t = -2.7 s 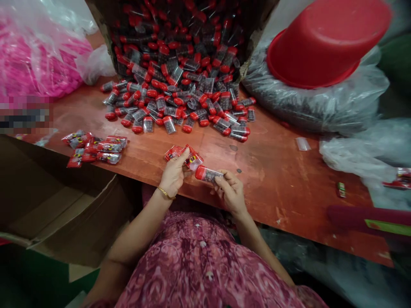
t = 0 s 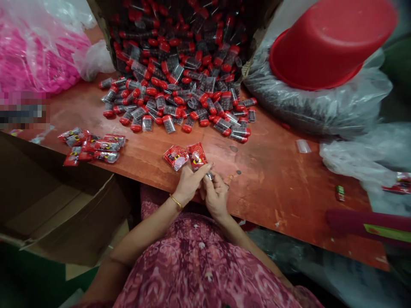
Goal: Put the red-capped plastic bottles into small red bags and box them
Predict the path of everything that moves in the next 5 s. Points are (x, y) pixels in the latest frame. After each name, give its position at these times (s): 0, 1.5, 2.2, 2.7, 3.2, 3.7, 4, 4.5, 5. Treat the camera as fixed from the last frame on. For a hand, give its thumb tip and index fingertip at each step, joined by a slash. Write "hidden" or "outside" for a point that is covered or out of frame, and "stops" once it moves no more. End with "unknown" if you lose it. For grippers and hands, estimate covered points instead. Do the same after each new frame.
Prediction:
small red printed bag: (199, 159) hidden (98, 159) stops
red-capped plastic bottle: hidden (213, 148) (215, 147) (215, 147) (217, 149) (208, 178) (208, 177) (213, 175) (209, 182)
small red printed bag: hidden (176, 158) (177, 157) (182, 158) (184, 157) (188, 162) (188, 163) (189, 163) (190, 166)
left hand: (213, 165)/(212, 169) (94, 144)/(107, 141) (174, 154)/(174, 151) (188, 156)/(186, 159) (185, 151)/(183, 157) (192, 157)/(190, 162) (190, 157)/(187, 162) (190, 157)/(188, 163) (195, 160)/(192, 165)
right hand: (206, 176)/(202, 175) (220, 158)/(213, 147) (197, 159)/(197, 156) (190, 159)/(188, 168) (215, 150)/(220, 148) (207, 179)/(207, 176) (209, 176)/(209, 175) (214, 178)/(216, 175) (207, 180)/(210, 179)

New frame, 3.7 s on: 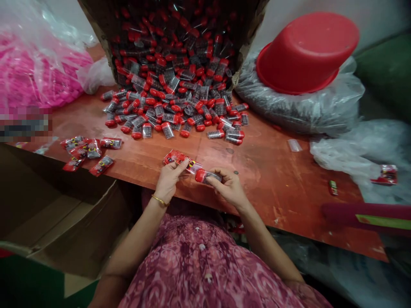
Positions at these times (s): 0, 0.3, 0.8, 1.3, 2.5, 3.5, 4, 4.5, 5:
red-capped plastic bottle: (207, 177) (207, 177) (212, 175) (208, 181) (203, 175) (204, 172) (196, 170) (200, 178) (219, 197)
small red printed bag: (188, 164) (187, 165) (189, 165) (190, 168) (188, 165) (193, 161) (188, 160) (192, 167) (200, 177)
left hand: (191, 159)/(189, 164) (189, 159)/(187, 164) (189, 159)/(188, 165) (195, 162)/(191, 167) (199, 167)/(194, 169) (204, 168)/(205, 171) (197, 167)/(200, 169) (203, 175)/(203, 179) (220, 187)/(217, 186)
right hand: (206, 179)/(207, 177) (208, 175)/(208, 176) (213, 177)/(214, 175) (207, 179)/(209, 179) (200, 174)/(201, 175) (206, 172)/(202, 171) (201, 173)/(198, 175) (205, 177)/(199, 180) (222, 194)/(212, 194)

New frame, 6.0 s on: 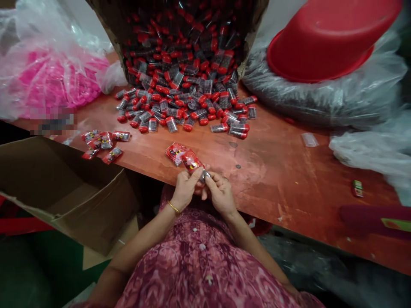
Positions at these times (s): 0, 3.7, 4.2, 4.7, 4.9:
small red printed bag: (193, 163) (124, 144) stops
left hand: (205, 169)/(209, 175) (153, 174)/(154, 177) (171, 160)/(165, 150) (176, 156)/(184, 149) (174, 154)/(182, 148)
right hand: (205, 176)/(200, 178) (232, 178)/(236, 171) (232, 178)/(235, 171) (231, 173)/(234, 169) (219, 140)/(223, 136)

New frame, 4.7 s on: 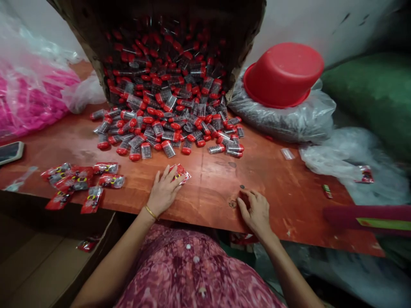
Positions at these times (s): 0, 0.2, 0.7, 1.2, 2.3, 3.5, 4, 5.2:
red-capped plastic bottle: (216, 149) (216, 149) (221, 161) (220, 165) (220, 168) (190, 172) (186, 172) (189, 167)
small red printed bag: (182, 175) (181, 173) (177, 173) (175, 169) (184, 165) (178, 163) (175, 160) (182, 157)
left hand: (179, 185)/(186, 176) (177, 183)/(184, 175) (177, 175)/(176, 169) (175, 166)/(175, 162) (184, 157)/(184, 162) (191, 164)/(190, 167) (189, 164)/(191, 167) (184, 159)/(189, 167)
right hand: (238, 196)/(238, 190) (221, 163)/(223, 157) (215, 171)/(215, 168) (181, 170)/(183, 168) (221, 171)/(216, 170) (190, 173)/(188, 174) (190, 174)/(191, 177) (192, 167)/(193, 171)

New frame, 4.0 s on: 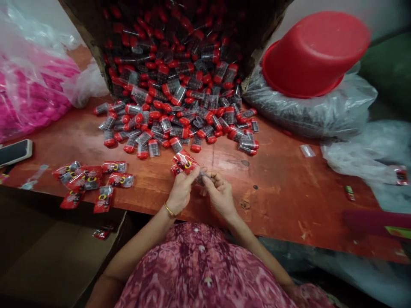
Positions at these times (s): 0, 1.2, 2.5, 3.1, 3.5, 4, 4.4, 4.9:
small red printed bag: (187, 163) (195, 160) (114, 166) (103, 170) stops
red-capped plastic bottle: (248, 150) (248, 150) (248, 142) (232, 161) (229, 169) (220, 170) (211, 178) (215, 180)
small red printed bag: hidden hidden (184, 172) (185, 172) (186, 171) (194, 166) (190, 165) (189, 169)
left hand: (202, 167)/(203, 169) (197, 162)/(201, 168) (105, 167)/(117, 166) (185, 173)/(183, 169) (185, 167)/(185, 163) (192, 164)/(190, 161) (195, 164)/(192, 170) (194, 161)/(193, 170)
right hand: (202, 177)/(203, 179) (205, 170)/(206, 174) (237, 141)/(243, 138) (230, 164)/(233, 157) (211, 170)/(217, 168) (203, 170)/(210, 170) (209, 175)/(208, 176) (213, 184)/(209, 174)

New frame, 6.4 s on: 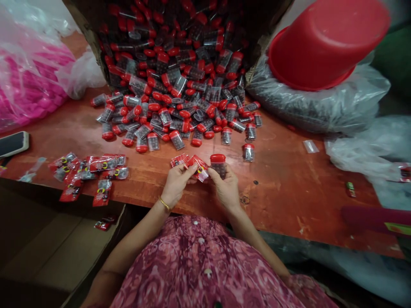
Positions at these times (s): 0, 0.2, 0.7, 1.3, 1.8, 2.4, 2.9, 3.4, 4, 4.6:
red-capped plastic bottle: (218, 166) (215, 178) (212, 187) (207, 178) (204, 169) (195, 172) hidden hidden hidden hidden
small red printed bag: (199, 169) (193, 168) (194, 171) (194, 166) (191, 159) (184, 162) (139, 173) (82, 185) stops
red-capped plastic bottle: (248, 151) (248, 151) (248, 151) (248, 151) (248, 151) (248, 151) (249, 152) (234, 160) (209, 163) (204, 174)
small red printed bag: hidden hidden hidden hidden hidden hidden (184, 166) (185, 167) (189, 158) (186, 163)
left hand: (201, 164)/(198, 168) (195, 159)/(194, 164) (197, 163)/(198, 168) (206, 170)/(201, 168) (202, 165)/(198, 163) (198, 165)/(199, 168) (87, 162)/(108, 157) (183, 167)/(182, 164) (187, 162)/(182, 153) (188, 158)/(188, 161)
right hand: (210, 169)/(213, 167) (218, 174)/(214, 175) (213, 179)/(210, 183) (210, 172)/(207, 174) (208, 173)/(206, 173) (196, 176)/(193, 175) (241, 154)/(250, 151) (230, 161)/(231, 158) (196, 162)/(202, 164) (207, 173)/(206, 172)

